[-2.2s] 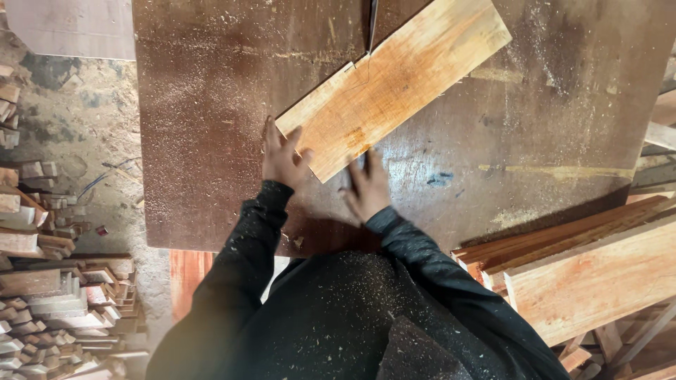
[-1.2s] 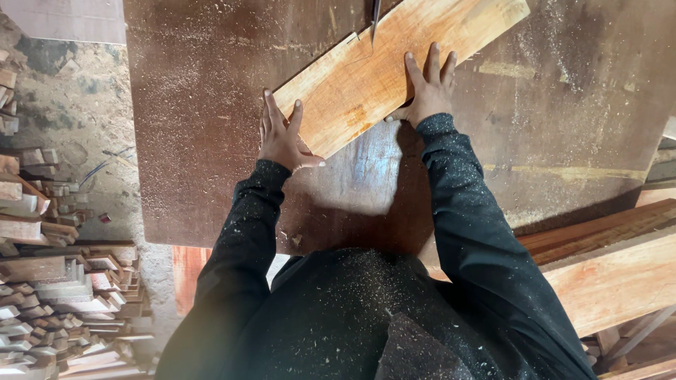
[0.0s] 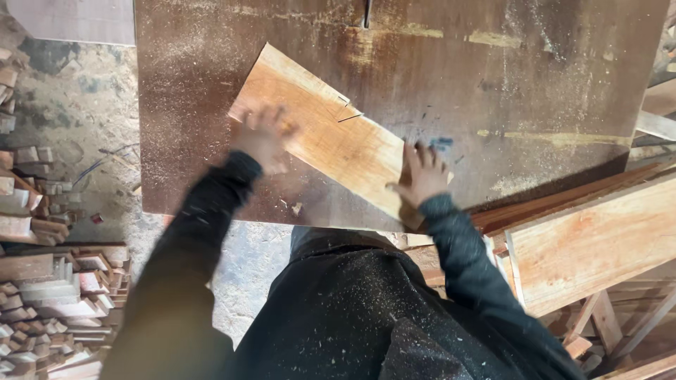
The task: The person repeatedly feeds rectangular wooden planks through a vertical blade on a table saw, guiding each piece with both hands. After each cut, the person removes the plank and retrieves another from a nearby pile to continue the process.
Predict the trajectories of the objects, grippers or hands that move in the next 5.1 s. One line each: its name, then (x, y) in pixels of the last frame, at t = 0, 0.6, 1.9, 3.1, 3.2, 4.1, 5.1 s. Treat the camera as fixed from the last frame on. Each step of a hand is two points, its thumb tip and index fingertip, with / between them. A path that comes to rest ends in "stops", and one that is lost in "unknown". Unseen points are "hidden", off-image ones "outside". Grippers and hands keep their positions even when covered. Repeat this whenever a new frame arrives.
light wooden plank: (330, 135) (353, 88) (362, 36) (244, 58) (248, 44) (272, 56) (291, 43)
left hand: (291, 167)/(300, 115) (323, 124)/(342, 72) (333, 74)/(350, 16) (272, 100)/(297, 34) (276, 88)/(304, 22) (301, 93)/(314, 26) (325, 70)/(321, 6)
right hand: (389, 186)/(411, 140) (402, 198)/(415, 140) (420, 137)/(427, 82) (418, 169)/(435, 144) (418, 169)/(435, 145) (425, 159)/(444, 136) (424, 158)/(442, 135)

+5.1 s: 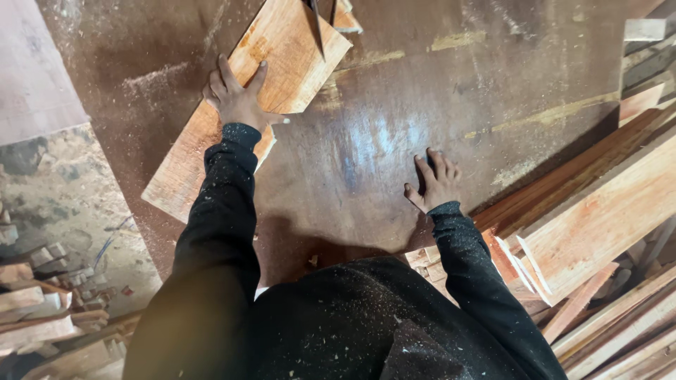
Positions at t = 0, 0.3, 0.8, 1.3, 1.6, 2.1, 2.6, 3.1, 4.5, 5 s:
light wooden plank: (245, 108) (243, 99) (248, 67) (254, 140) (256, 147) (263, 130) (258, 112) (257, 102) (276, 149) (279, 122)
left hand: (286, 123)/(266, 65) (281, 115)/(261, 56) (287, 79)/(253, 29) (294, 157)/(278, 111) (298, 162)/(280, 118) (305, 143)/(280, 101) (297, 118)/(273, 71) (294, 108)/(270, 63) (315, 148)/(289, 108) (317, 114)/(281, 72)

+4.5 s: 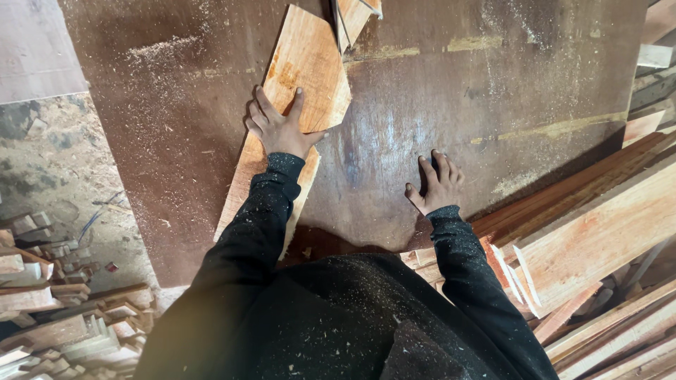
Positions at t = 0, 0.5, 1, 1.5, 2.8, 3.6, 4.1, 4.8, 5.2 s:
light wooden plank: (285, 132) (290, 105) (283, 88) (281, 76) (297, 125) (310, 92) (311, 75) (318, 109) (319, 109)
left hand: (325, 134)/(301, 90) (329, 99)/(295, 53) (322, 81)/(288, 30) (318, 68)/(286, 17) (331, 120)/(295, 80) (313, 80)/(299, 50) (309, 51)/(293, 21) (323, 103)/(308, 75) (323, 100)/(307, 75)
right hand: (408, 185)/(423, 158) (408, 184)/(423, 157) (407, 184)/(423, 156) (406, 185)/(422, 158) (390, 199)/(404, 175) (338, 222)/(334, 180) (335, 201)/(333, 157) (360, 235)/(354, 198) (370, 228)/(363, 193)

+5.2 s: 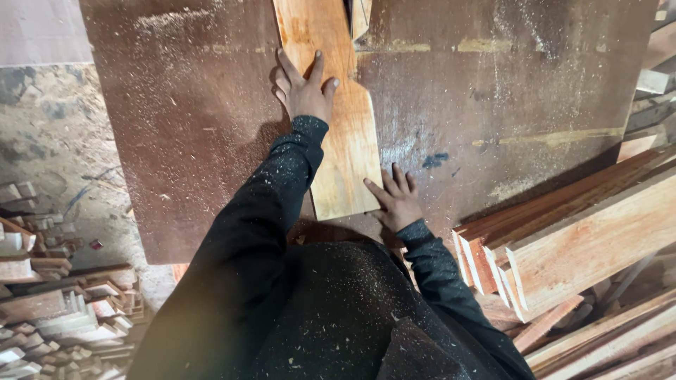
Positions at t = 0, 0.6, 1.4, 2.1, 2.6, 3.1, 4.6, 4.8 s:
light wooden plank: (330, 90) (334, 70) (337, 70) (349, 60) (410, 131) (512, 41) (236, 206) (241, 300)
left hand: (334, 80)/(320, 52) (328, 47)/(320, 22) (330, 49)/(320, 25) (368, 129)/(348, 99) (412, 222)/(412, 203) (336, 183)/(311, 157) (276, 257)/(269, 239) (296, 307)/(292, 308)
right hand: (369, 217)/(366, 181) (382, 191)/(376, 152) (393, 186)/(386, 152) (382, 146)/(397, 107) (442, 142)/(476, 104) (554, 59)/(601, 33) (270, 194)/(274, 193) (280, 259)/(271, 255)

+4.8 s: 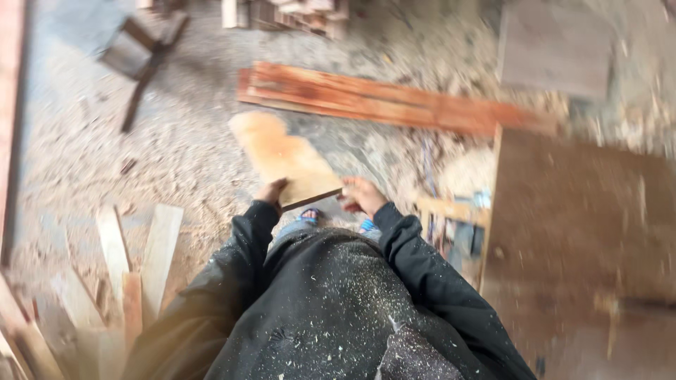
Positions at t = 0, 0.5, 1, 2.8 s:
light wooden plank: (285, 160) (194, 320) (208, 292) hidden
left hand: (263, 219)/(251, 217) (179, 315)/(168, 323) (222, 303)/(218, 309) unknown
right hand: (347, 191)/(342, 185) (379, 191)/(361, 168) (158, 95)/(174, 98) outside

